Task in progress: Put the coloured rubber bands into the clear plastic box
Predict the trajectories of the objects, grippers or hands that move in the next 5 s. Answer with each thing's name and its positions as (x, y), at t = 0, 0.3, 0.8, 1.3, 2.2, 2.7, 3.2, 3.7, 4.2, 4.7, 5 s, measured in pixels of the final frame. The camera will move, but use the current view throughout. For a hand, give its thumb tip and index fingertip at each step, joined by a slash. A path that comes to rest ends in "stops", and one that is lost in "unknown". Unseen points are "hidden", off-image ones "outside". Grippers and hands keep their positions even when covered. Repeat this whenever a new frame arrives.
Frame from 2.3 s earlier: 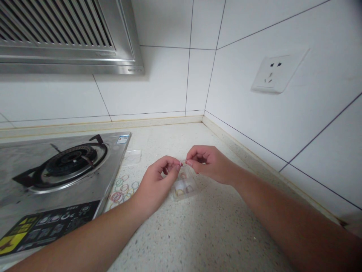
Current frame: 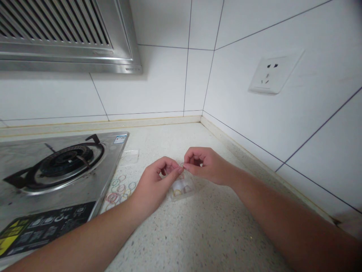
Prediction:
pink rubber band: (182, 166) (182, 166) (182, 165) (182, 166) (184, 159) (190, 156) (183, 156) (180, 164) stops
left hand: (183, 168)/(180, 171) (182, 167)/(179, 171) (182, 168)/(179, 171) (181, 166)/(179, 170) (175, 163)/(179, 167) (175, 164)/(179, 169) (175, 164)/(179, 169) (179, 164)/(182, 163) (181, 165)/(182, 162) (181, 166)/(178, 165) (181, 166)/(178, 165)
right hand: (183, 167)/(187, 168) (182, 167)/(187, 168) (182, 168)/(185, 168) (182, 167)/(185, 167) (185, 158)/(183, 161) (188, 154)/(183, 158) (184, 158)/(184, 160) (181, 170)/(182, 169) stops

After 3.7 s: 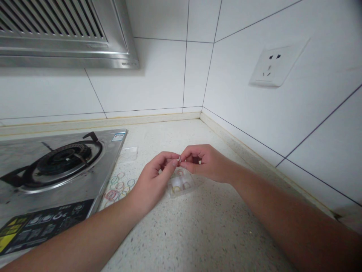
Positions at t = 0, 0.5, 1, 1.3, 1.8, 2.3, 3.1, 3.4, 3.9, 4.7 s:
pink rubber band: (179, 160) (178, 158) (180, 160) (180, 159) (180, 161) (179, 161) (180, 160) (180, 158) (180, 159) (185, 173)
left hand: (178, 161)/(181, 159) (179, 162)/(181, 158) (180, 163)/(177, 161) (179, 163)/(177, 162) (180, 164)/(176, 167) (178, 162)/(177, 166) (178, 160)/(178, 164) (178, 161)/(179, 165) (176, 160)/(177, 165) (171, 157)/(174, 163)
right hand: (180, 166)/(180, 166) (181, 164)/(178, 165) (181, 165)/(177, 166) (181, 165)/(179, 166) (180, 164)/(180, 165) (180, 163)/(182, 161) (181, 160)/(183, 162) (182, 161)/(182, 157) (183, 158)/(183, 152) (189, 175)/(186, 173)

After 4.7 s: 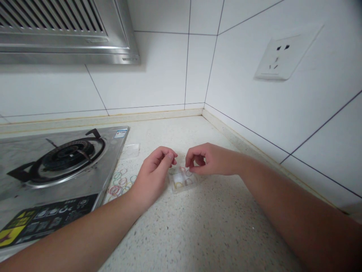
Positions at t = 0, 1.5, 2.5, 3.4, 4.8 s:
light red rubber band: hidden hidden hidden (119, 174) (177, 165)
left hand: (173, 153)/(176, 159) (162, 170)/(162, 165) (120, 171)/(123, 169) (119, 171)/(121, 174) (179, 168)/(175, 170)
right hand: (191, 171)/(188, 169) (190, 158)/(183, 151) (191, 157)/(184, 151) (190, 160)/(182, 155) (181, 167)/(181, 168)

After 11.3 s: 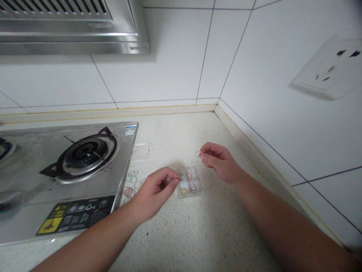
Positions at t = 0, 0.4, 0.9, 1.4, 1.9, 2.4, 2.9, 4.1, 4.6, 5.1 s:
light red rubber band: (198, 154) (199, 159) (193, 168) (191, 171) (190, 176) (190, 176) hidden hidden hidden hidden
pale green rubber band: hidden hidden hidden hidden hidden hidden hidden hidden (139, 186) (139, 178)
left hand: (179, 180)/(178, 184) (179, 182)/(178, 187) (178, 181)/(178, 187) (178, 180)/(178, 186) (177, 181)/(177, 187) (177, 182)/(178, 188) (178, 190)/(180, 195) (142, 185)/(144, 187) (140, 186)/(142, 187) (143, 178)/(142, 178)
right hand: (199, 156)/(202, 159) (198, 160)/(201, 162) (194, 169)/(196, 170) (194, 171)/(196, 172) (194, 179)/(196, 179) (193, 178)/(193, 178) (197, 161)/(197, 165) (196, 165)/(197, 167) (196, 167)/(196, 169) (196, 168)/(196, 169)

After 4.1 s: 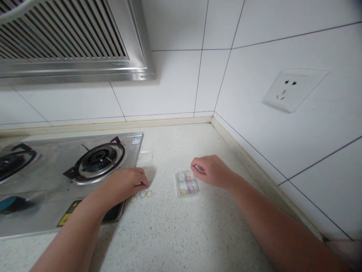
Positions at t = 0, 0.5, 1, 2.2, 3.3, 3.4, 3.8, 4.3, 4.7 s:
pale green rubber band: hidden (144, 187) (144, 180) (179, 175) (189, 169) (189, 167) (192, 167) (196, 164) (194, 167)
left hand: (146, 186)/(148, 189) (145, 187)/(146, 188) (147, 179)/(147, 180) (179, 179)/(179, 181) (177, 169)/(176, 169) (173, 164)/(172, 166) (171, 163)/(171, 166) (169, 166)/(169, 168) (173, 167)/(174, 168)
right hand: (194, 167)/(195, 170) (193, 169)/(194, 172) (193, 170)/(194, 172) (184, 180)/(181, 177) (190, 168)/(191, 170) (190, 166)/(191, 168) (193, 167)/(194, 170) (198, 164)/(199, 166) (194, 168)/(195, 170)

